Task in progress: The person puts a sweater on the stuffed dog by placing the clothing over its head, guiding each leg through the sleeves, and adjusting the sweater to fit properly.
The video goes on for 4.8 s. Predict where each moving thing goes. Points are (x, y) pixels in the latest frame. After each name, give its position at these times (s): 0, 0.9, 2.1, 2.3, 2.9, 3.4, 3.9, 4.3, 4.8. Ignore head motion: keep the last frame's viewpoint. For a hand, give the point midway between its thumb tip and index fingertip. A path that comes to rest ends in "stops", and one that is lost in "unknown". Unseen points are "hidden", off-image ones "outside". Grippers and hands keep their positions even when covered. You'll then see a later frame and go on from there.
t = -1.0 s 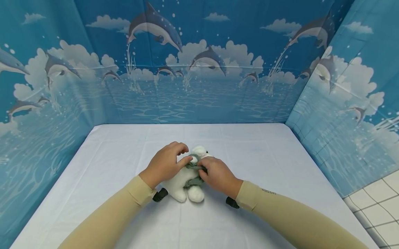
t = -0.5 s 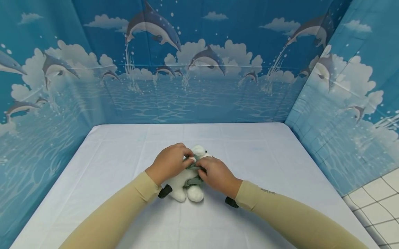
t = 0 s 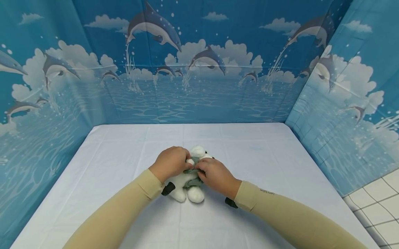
left hand: (197, 167) (194, 163) (192, 161) (190, 158) (192, 155) (191, 154) (190, 155) (192, 155) (199, 158)
right hand: (202, 172) (204, 165) (196, 168) (199, 169) (199, 169) (203, 174) (204, 175) (204, 175) (201, 160)

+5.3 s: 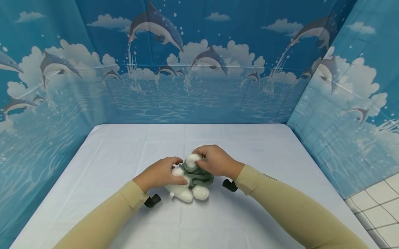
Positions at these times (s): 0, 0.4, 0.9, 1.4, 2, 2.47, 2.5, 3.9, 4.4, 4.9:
white stuffed dog: (192, 177) (192, 177) (193, 159) (191, 168) (191, 171) (192, 172) (192, 172) (194, 179) stops
green dog sweater: (197, 175) (197, 175) (191, 160) (192, 168) (191, 172) (192, 172) (192, 172) (191, 178) stops
left hand: (192, 171) (189, 174) (187, 159) (190, 174) (191, 175) (189, 169) (189, 168) (190, 176) (186, 178) (184, 178)
right hand: (200, 160) (202, 160) (210, 170) (208, 168) (199, 165) (199, 164) (200, 164) (200, 167) (208, 161) (204, 171)

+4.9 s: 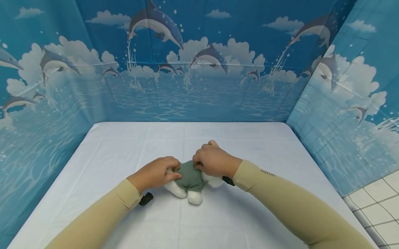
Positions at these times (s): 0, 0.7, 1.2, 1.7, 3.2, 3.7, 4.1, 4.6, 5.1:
white stuffed dog: (194, 177) (196, 173) (198, 173) (200, 169) (198, 170) (195, 170) (196, 169) (196, 168) (197, 163)
green dog sweater: (190, 176) (193, 171) (195, 172) (200, 168) (191, 169) (184, 167) (182, 163) (181, 156) (193, 145)
left hand: (184, 176) (192, 168) (192, 175) (193, 163) (184, 169) (183, 158) (205, 171) (204, 170) (199, 158)
right hand: (204, 169) (204, 162) (208, 162) (211, 157) (216, 154) (212, 159) (209, 162) (208, 164) (210, 160)

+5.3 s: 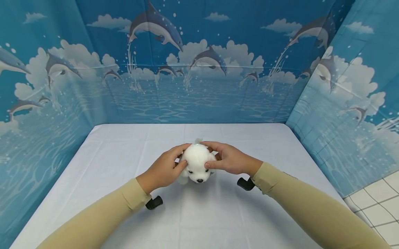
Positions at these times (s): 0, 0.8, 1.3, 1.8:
green dog sweater: (193, 152) (196, 178) (196, 178) hidden

